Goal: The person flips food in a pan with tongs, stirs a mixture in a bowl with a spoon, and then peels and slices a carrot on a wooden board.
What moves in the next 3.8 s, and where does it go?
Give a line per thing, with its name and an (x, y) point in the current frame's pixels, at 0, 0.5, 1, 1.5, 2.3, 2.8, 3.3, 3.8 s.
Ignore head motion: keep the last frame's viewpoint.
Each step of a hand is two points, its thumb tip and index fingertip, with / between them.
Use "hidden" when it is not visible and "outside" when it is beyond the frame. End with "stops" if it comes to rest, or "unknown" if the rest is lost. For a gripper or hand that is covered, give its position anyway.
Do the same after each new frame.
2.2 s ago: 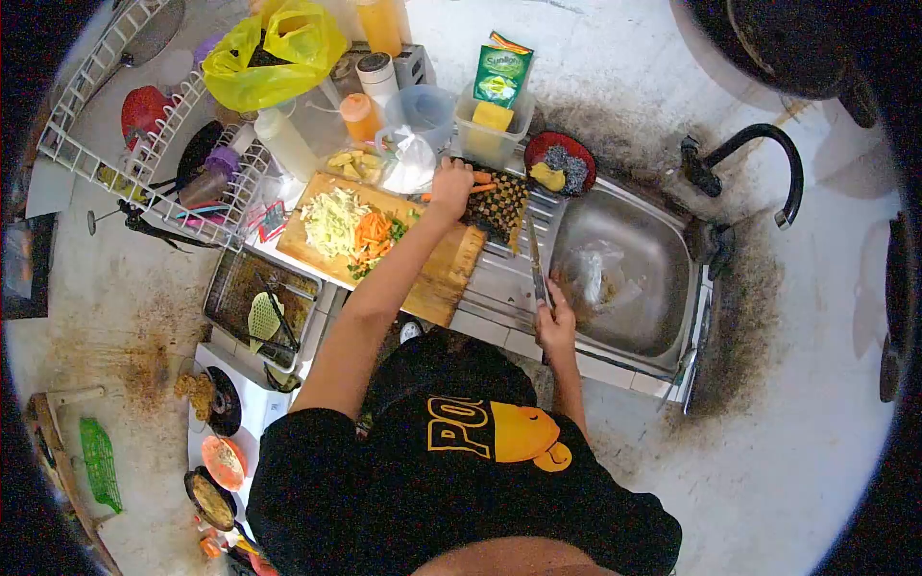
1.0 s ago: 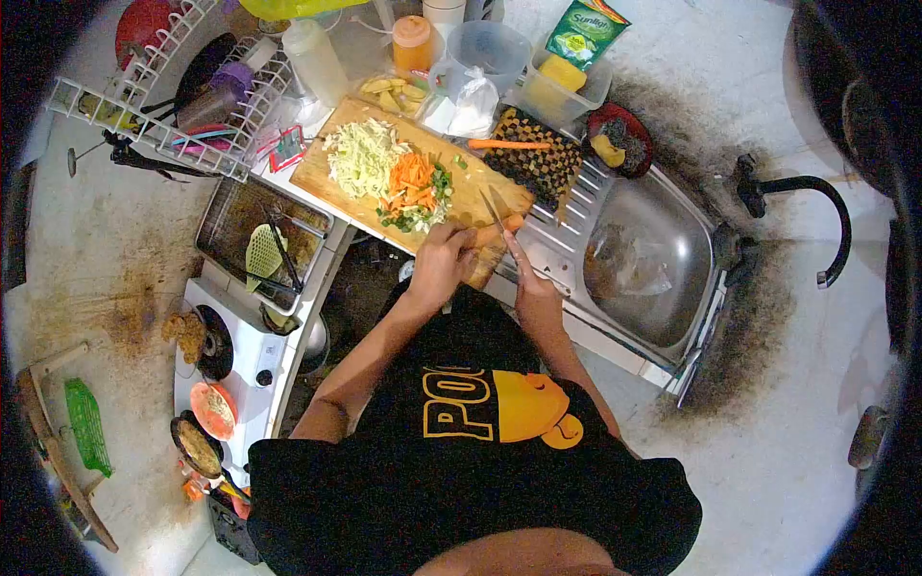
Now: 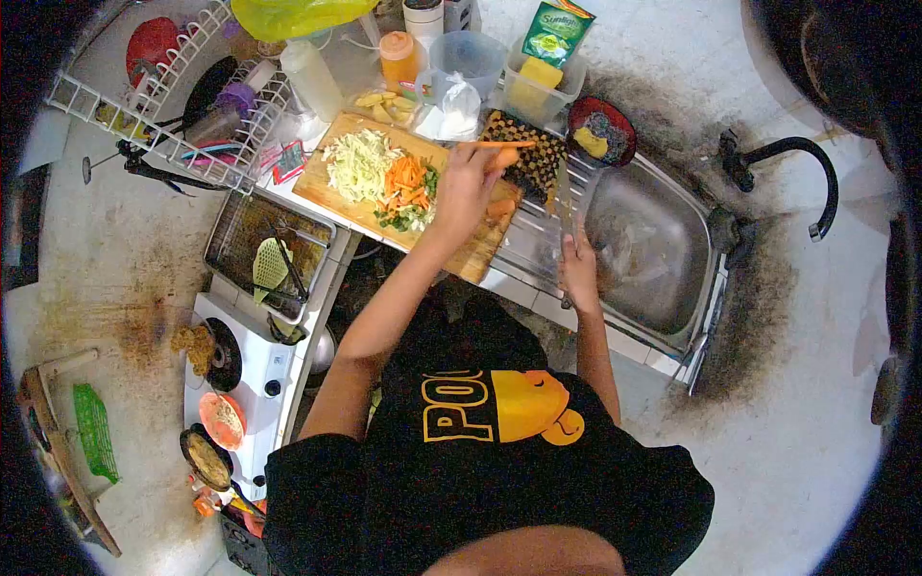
kitchen knife with black handle: (566, 223) (572, 252) (512, 229) (514, 251) (523, 283) (346, 367) (289, 451) (287, 476)
thick carrot piece: (500, 209) (526, 202) (525, 211) (546, 231) (536, 263) (355, 342) (283, 440) (281, 462)
left hand: (493, 174)/(493, 152) (526, 205)/(527, 196) (506, 216)/(510, 200) (521, 220)/(526, 214) (520, 271)/(527, 246) (363, 351)/(362, 326) (275, 436)/(285, 407) (277, 459)/(284, 430)
right hand: (568, 237)/(581, 210) (579, 264)/(589, 241) (539, 261)/(541, 220) (540, 282)/(538, 246) (550, 313)/(554, 269) (385, 377)/(357, 350) (317, 456)/(293, 425) (319, 478)/(287, 460)

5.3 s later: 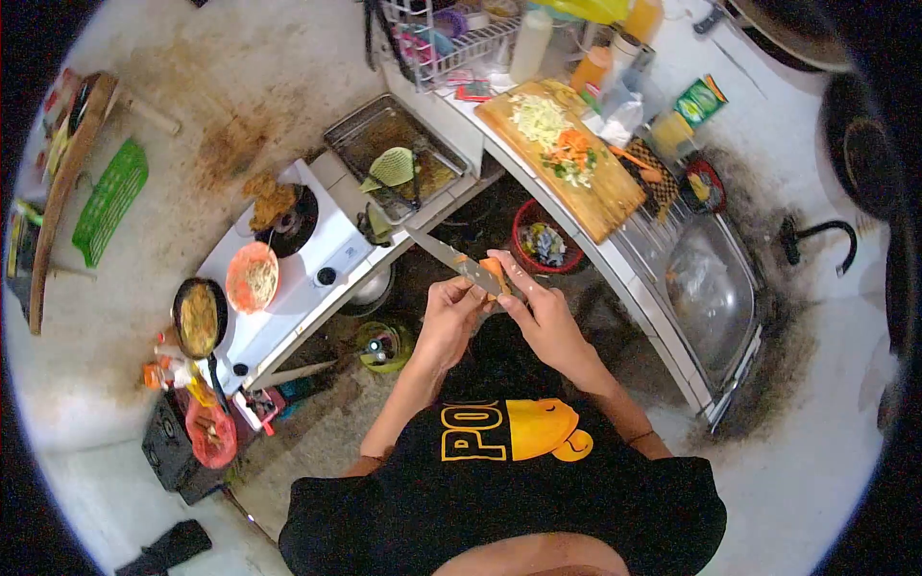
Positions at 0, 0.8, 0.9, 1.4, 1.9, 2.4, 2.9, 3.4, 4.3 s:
kitchen knife with black handle: (470, 269) (711, 299) (716, 300) (733, 282) (738, 303) (722, 276) (714, 275) (750, 288) (736, 269)
thick carrot piece: (493, 274) (689, 297) (697, 297) (718, 303) (716, 291) (709, 284) (700, 277) (713, 282) (730, 271)
left hand: (484, 282)/(496, 285) (691, 289)/(694, 283) (697, 290)/(699, 284) (720, 298)/(718, 290) (716, 295)/(716, 281) (707, 284)/(709, 278) (700, 271)/(700, 272) (710, 274)/(714, 273) (727, 273)/(728, 268)
right hand: (499, 297)/(499, 248) (717, 300)/(711, 291) (719, 302)/(715, 293) (736, 286)/(728, 284) (740, 314)/(748, 286) (726, 298)/(732, 275) (714, 279)/(716, 265) (742, 297)/(752, 281) (733, 295)/(741, 283)

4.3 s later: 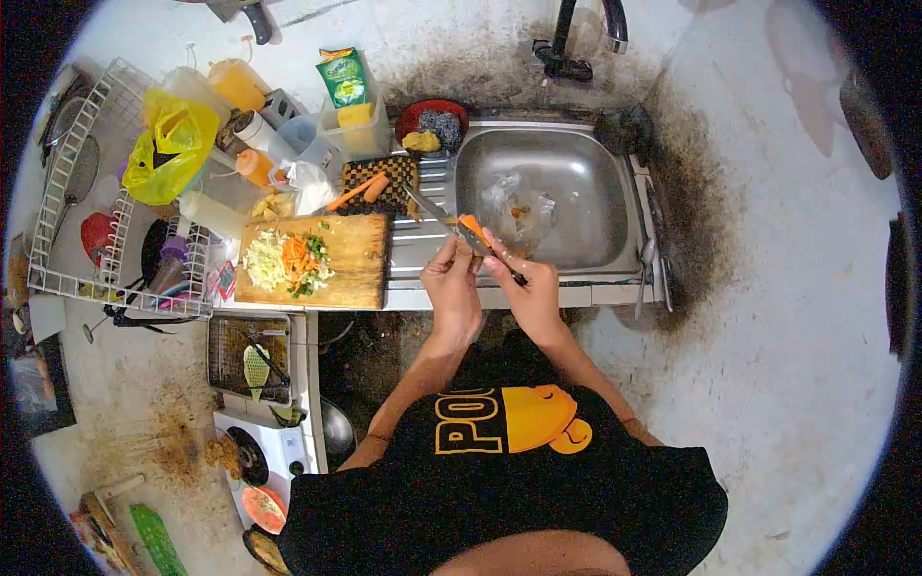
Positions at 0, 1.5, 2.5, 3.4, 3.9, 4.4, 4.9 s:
kitchen knife with black handle: (464, 233) (442, 223) (518, 196) (427, 287) (385, 328) (347, 377) (316, 378)
thick carrot piece: (471, 230) (461, 243) (484, 267) (420, 259) (377, 298) (341, 357) (325, 362)
left hand: (465, 242)/(467, 228) (464, 258)/(459, 241) (470, 270)/(481, 249) (420, 273)/(413, 245) (373, 308)/(362, 286) (343, 370)/(322, 355) (337, 370)/(311, 356)
right hand: (487, 263)/(489, 233) (465, 250)/(462, 227) (522, 185)/(518, 187) (465, 294)/(441, 258) (422, 319)/(387, 294) (385, 362)/(356, 348) (353, 375)/(319, 348)

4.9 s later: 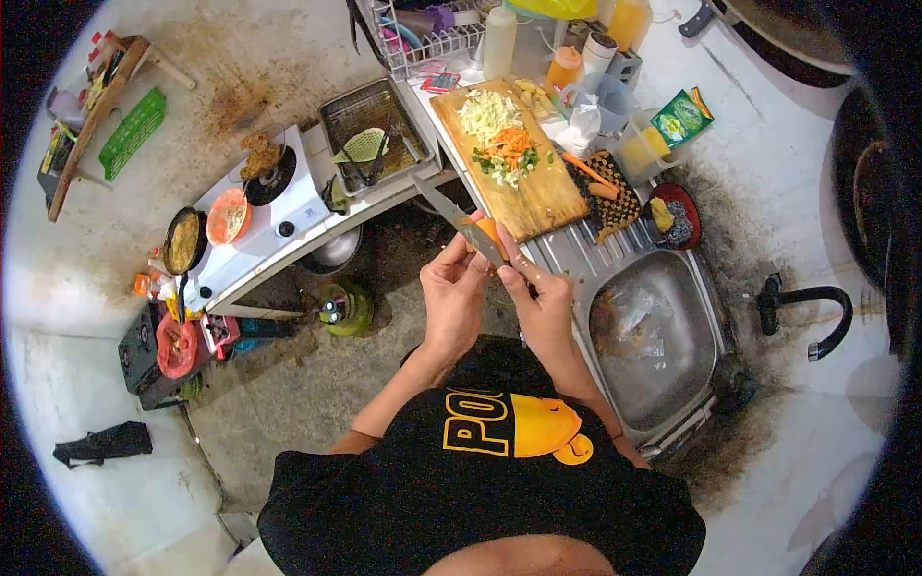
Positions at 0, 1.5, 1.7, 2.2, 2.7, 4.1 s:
kitchen knife with black handle: (473, 235) (556, 265) (558, 262) (666, 321) (679, 317) (276, 255)
thick carrot piece: (488, 236) (538, 295) (537, 292) (589, 302) (629, 309) (290, 245)
left hand: (490, 253)/(483, 218) (527, 311)/(548, 286) (529, 311)/(546, 279) (595, 314)/(603, 319) (629, 299)/(636, 302) (280, 259)/(288, 242)
right hand: (497, 272)/(507, 226) (541, 304)/(544, 291) (549, 300)/(541, 290) (671, 326)/(653, 316) (668, 326)/(682, 307) (299, 279)/(298, 243)

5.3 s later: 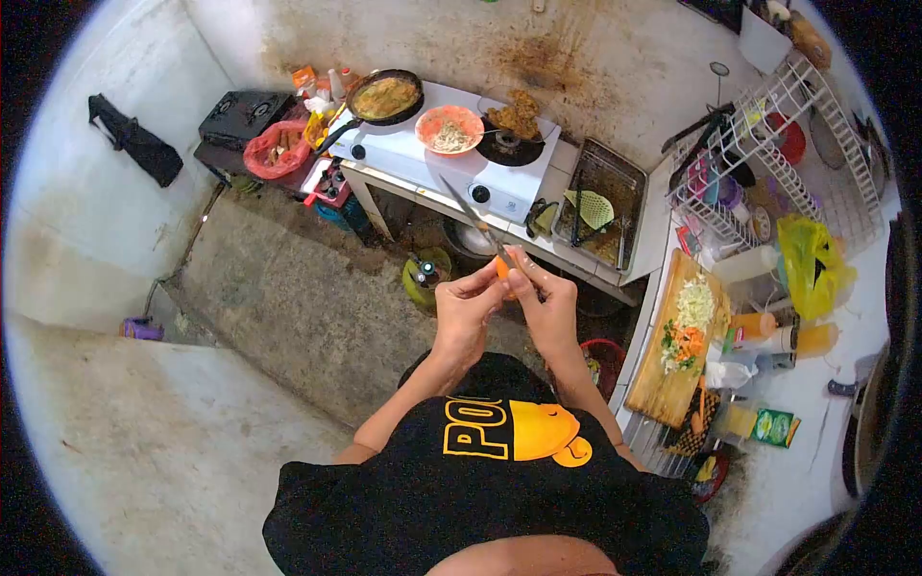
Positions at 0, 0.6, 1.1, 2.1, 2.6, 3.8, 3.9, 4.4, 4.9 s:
kitchen knife with black handle: (488, 236) (476, 267) (634, 324) (675, 524) (682, 528) (726, 479) (723, 480) (725, 499) (725, 504)
thick carrot piece: (503, 265) (477, 289) (573, 313) (676, 492) (677, 528) (718, 490) (716, 490) (705, 507) (706, 516)
left hand: (503, 278)/(504, 263) (479, 296)/(473, 278) (571, 310)/(585, 300) (681, 488)/(682, 487) (680, 525)/(683, 523) (714, 486)/(723, 488) (710, 487)/(720, 490) (702, 499)/(707, 504) (699, 510)/(710, 514)
right hand: (504, 279)/(511, 241) (485, 271)/(475, 270) (645, 327)/(623, 317) (668, 530)/(679, 522) (660, 542)/(677, 542) (707, 485)/(719, 501) (705, 485)/(715, 499) (709, 506)/(719, 519) (704, 516)/(719, 528)

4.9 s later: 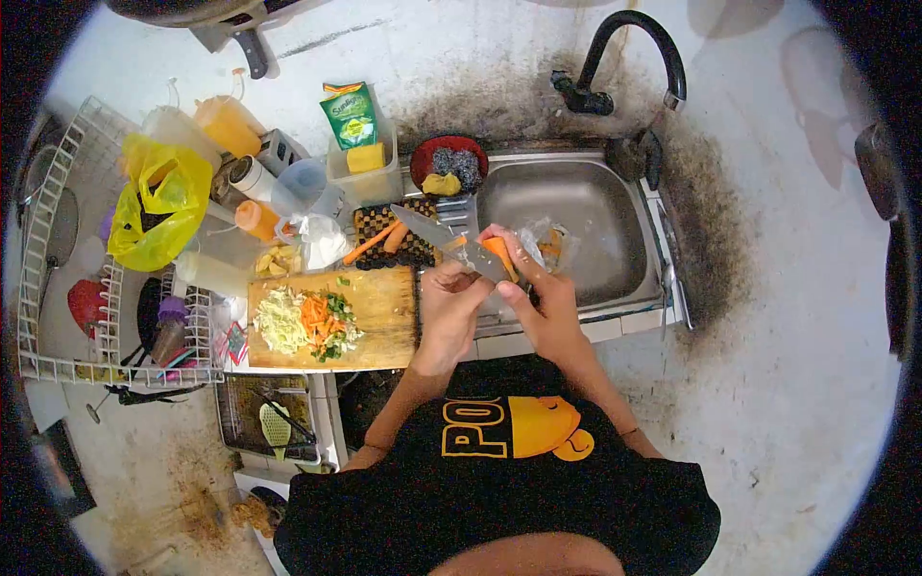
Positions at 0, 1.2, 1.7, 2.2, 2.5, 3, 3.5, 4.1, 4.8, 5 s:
kitchen knife with black handle: (464, 251) (411, 248) (497, 231) (559, 229) (461, 280) (478, 266) (458, 242) (428, 246) (392, 265) (396, 274)
thick carrot piece: (497, 252) (443, 262) (433, 293) (458, 278) (475, 259) (485, 244) (469, 232) (441, 243) (403, 274) (399, 293)
left hand: (492, 277)/(492, 245) (443, 277)/(449, 256) (430, 292)/(448, 296) (450, 275)/(470, 256) (466, 265)/(480, 241) (479, 247)/(486, 225) (471, 250)/(467, 220) (444, 259)/(426, 223) (407, 285)/(393, 250) (392, 293)/(401, 261)
right hand: (497, 287)/(509, 226) (442, 285)/(440, 246) (506, 249)/(497, 253) (547, 234)/(561, 222) (495, 303)/(493, 258) (511, 285)/(502, 241) (491, 268)/(487, 235) (457, 272)/(453, 240) (421, 289)/(423, 270) (422, 297)/(423, 280)

